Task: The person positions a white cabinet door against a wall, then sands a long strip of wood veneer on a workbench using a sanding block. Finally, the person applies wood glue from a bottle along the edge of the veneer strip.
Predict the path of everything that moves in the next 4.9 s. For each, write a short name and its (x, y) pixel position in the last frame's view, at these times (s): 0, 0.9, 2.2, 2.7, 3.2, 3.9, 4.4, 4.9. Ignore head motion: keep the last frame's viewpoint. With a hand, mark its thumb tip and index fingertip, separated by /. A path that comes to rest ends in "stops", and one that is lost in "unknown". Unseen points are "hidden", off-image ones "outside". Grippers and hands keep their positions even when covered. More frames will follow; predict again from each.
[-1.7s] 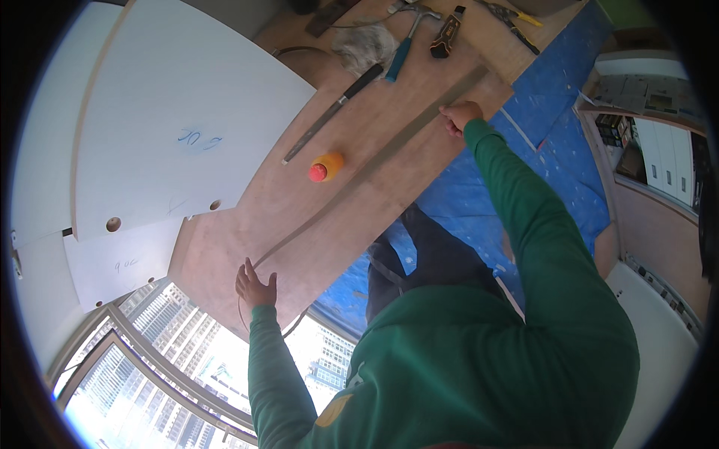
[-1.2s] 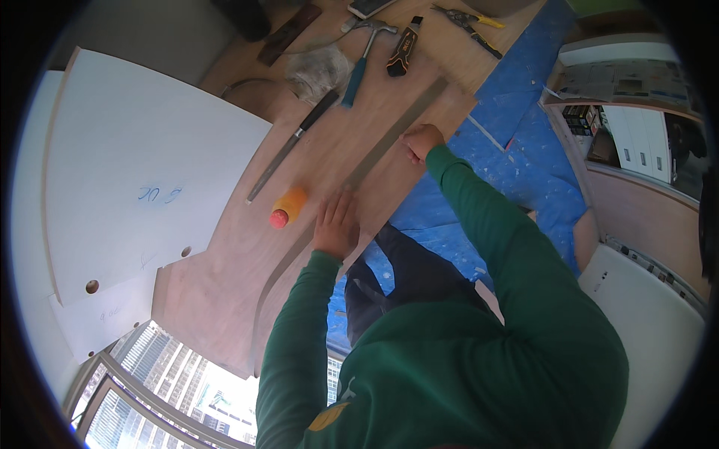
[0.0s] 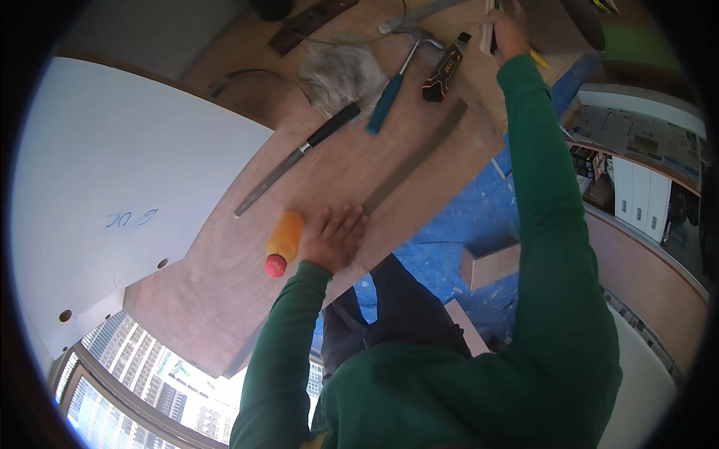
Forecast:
long brown veneer strip: (366, 209) (331, 241) (324, 249) (323, 250) (321, 253) (279, 300) (273, 310) (277, 314)
black-faced wooden sanding block: (491, 28) (380, 242) (390, 228) (373, 240) (375, 231) (395, 188) (400, 183) (400, 184)
left hand: (356, 241)/(363, 217) (321, 270)/(329, 250) (308, 275)/(318, 260) (309, 275)/(319, 261) (308, 272)/(315, 256) (258, 324)/(248, 326) (262, 331)/(244, 330) (264, 332)/(254, 334)
right hand: (487, 12)/(492, 4) (364, 247)/(352, 229) (372, 218)/(371, 195) (362, 228)/(358, 207) (357, 225)/(354, 203) (393, 181)/(395, 158) (398, 177)/(400, 152) (404, 178)/(400, 156)

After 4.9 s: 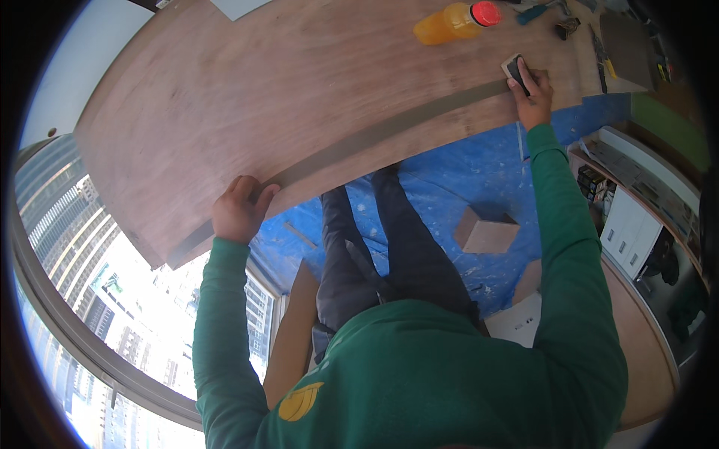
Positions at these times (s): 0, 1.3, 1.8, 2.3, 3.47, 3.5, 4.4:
long brown veneer strip: (309, 165) (360, 131) (360, 131) (365, 129) (373, 127) (374, 127) (396, 114)
black-faced wooden sanding block: (521, 75) (520, 93) (520, 96) (545, 83) (538, 85) (554, 82) (564, 78)
left hand: (276, 187)/(256, 189) (344, 139)/(318, 149) (344, 139)/(321, 145) (342, 138)/(319, 143) (330, 149)/(307, 156) (332, 146)/(309, 153) (381, 123)/(353, 132)
right hand: (510, 80)/(516, 60) (494, 95)/(507, 71) (491, 96)/(504, 76) (523, 77)/(537, 66) (522, 80)/(537, 70) (540, 78)/(553, 71) (549, 77)/(561, 66)

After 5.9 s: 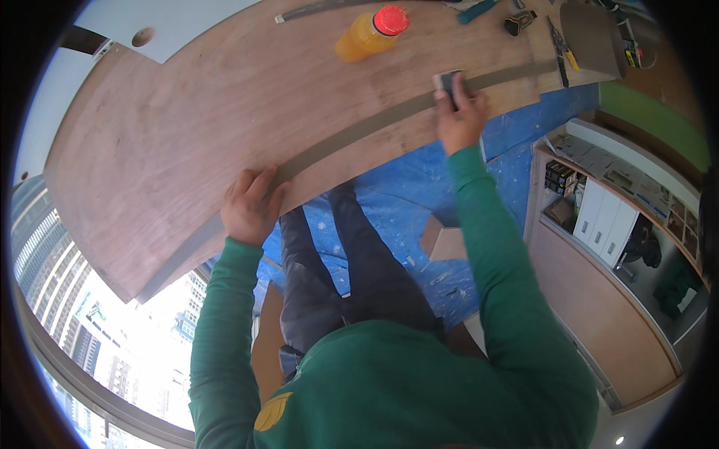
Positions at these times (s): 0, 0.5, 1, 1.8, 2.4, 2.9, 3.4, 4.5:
long brown veneer strip: (309, 157) (319, 152) (318, 150) (367, 124) (305, 156) (304, 157) (319, 150) (269, 178)
black-faced wooden sanding block: (454, 92) (503, 76) (482, 93) (435, 126) (436, 114) (408, 119) (471, 96) (323, 161)
left hand: (284, 186)/(274, 168) (285, 186)/(274, 168) (283, 187)/(273, 170) (365, 141)/(361, 119) (218, 230)/(202, 208) (226, 218)/(216, 201) stops
right hand: (431, 100)/(447, 78) (477, 76)/(493, 65) (462, 97)/(478, 79) (416, 133)/(427, 101) (420, 124)/(428, 95) (392, 132)/(397, 102) (443, 102)/(458, 79) (300, 175)/(287, 144)

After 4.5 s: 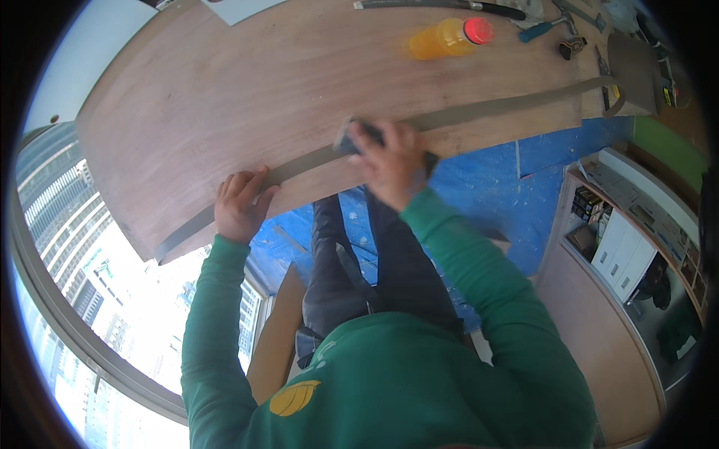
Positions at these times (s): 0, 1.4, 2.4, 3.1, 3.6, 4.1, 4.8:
long brown veneer strip: (326, 155) (325, 159) (277, 173) (261, 180) (309, 161) (328, 151) (251, 179)
black-faced wooden sanding block: (384, 148) (462, 130) (350, 153) (307, 163) (476, 116) (425, 126) (336, 155)
left hand: (273, 189)/(266, 168) (277, 192)/(269, 170) (213, 212)/(203, 196) (215, 209)/(206, 193) (214, 210)/(205, 193) (207, 213)/(199, 197) (212, 207)/(201, 189)
right hand: (358, 158)/(353, 125) (442, 144)/(442, 112) (331, 173)/(308, 151) (290, 183)/(265, 165) (449, 130)/(453, 100) (403, 142)/(405, 112) (327, 172)/(299, 154)

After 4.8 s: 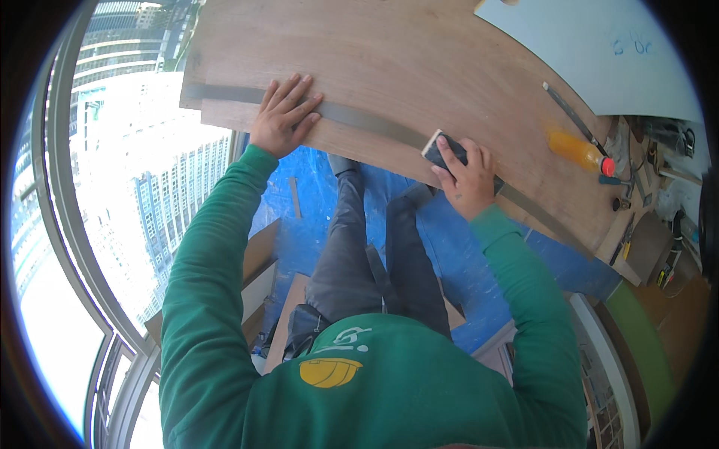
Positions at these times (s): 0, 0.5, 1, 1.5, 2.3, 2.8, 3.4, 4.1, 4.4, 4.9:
long brown veneer strip: (371, 122) (314, 99) (327, 103) (347, 109) (381, 124) (431, 141) (458, 157) (456, 142) (462, 148) (438, 138)
black-faced wooden sanding block: (461, 162) (393, 124) (434, 140) (393, 111) (493, 154) (420, 107) (276, 76) (256, 83) (250, 74) (195, 29)
left hand: (313, 114)/(318, 92) (203, 79)/(182, 80) (306, 138)/(304, 106) (341, 143)/(330, 108) (347, 147)/(344, 111) (441, 194)/(447, 157) (445, 185)/(460, 160) (454, 181)/(465, 153) (456, 180)/(467, 152) (447, 184)/(461, 156)
right hand: (438, 167)/(438, 139) (389, 144)/(376, 112) (436, 160)/(422, 128) (396, 135)/(381, 101) (490, 172)/(489, 139) (431, 131)/(410, 95) (282, 95)/(257, 80) (271, 93)/(250, 78) (269, 82)/(242, 71) (235, 35)/(215, 10)

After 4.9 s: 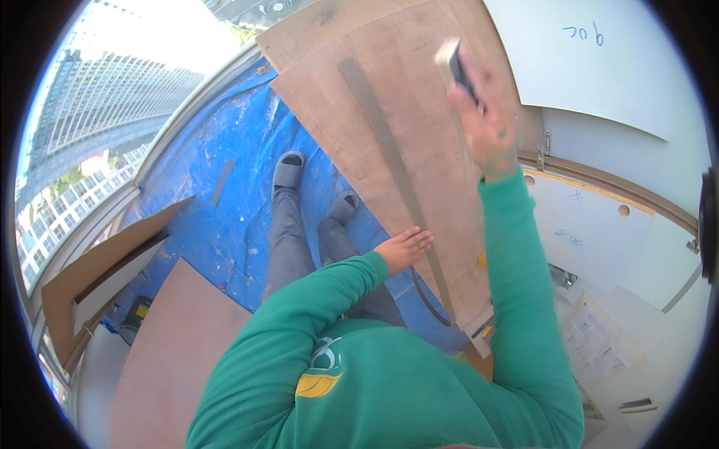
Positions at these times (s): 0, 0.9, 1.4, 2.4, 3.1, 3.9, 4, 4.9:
long brown veneer strip: (419, 221) (412, 244) (402, 254) (446, 308) (434, 334) (451, 323) (459, 323) (519, 366)
black-faced wooden sanding block: (466, 79) (374, 338) (468, 315) (481, 321) stops
left hand: (409, 255)/(430, 242) (392, 226)/(402, 218) (399, 227)/(399, 221) (494, 365)/(502, 353) (486, 400)/(504, 390) (450, 103)/(475, 70) (415, 47)/(433, 16) (494, 359)/(496, 342)
right hand: (446, 97)/(455, 55) (378, 338)/(375, 333) (468, 313)/(472, 314) (413, 280)/(399, 275) (409, 283)/(404, 276) (442, 367)/(444, 365) (453, 376)/(455, 372) (551, 380)/(553, 374)

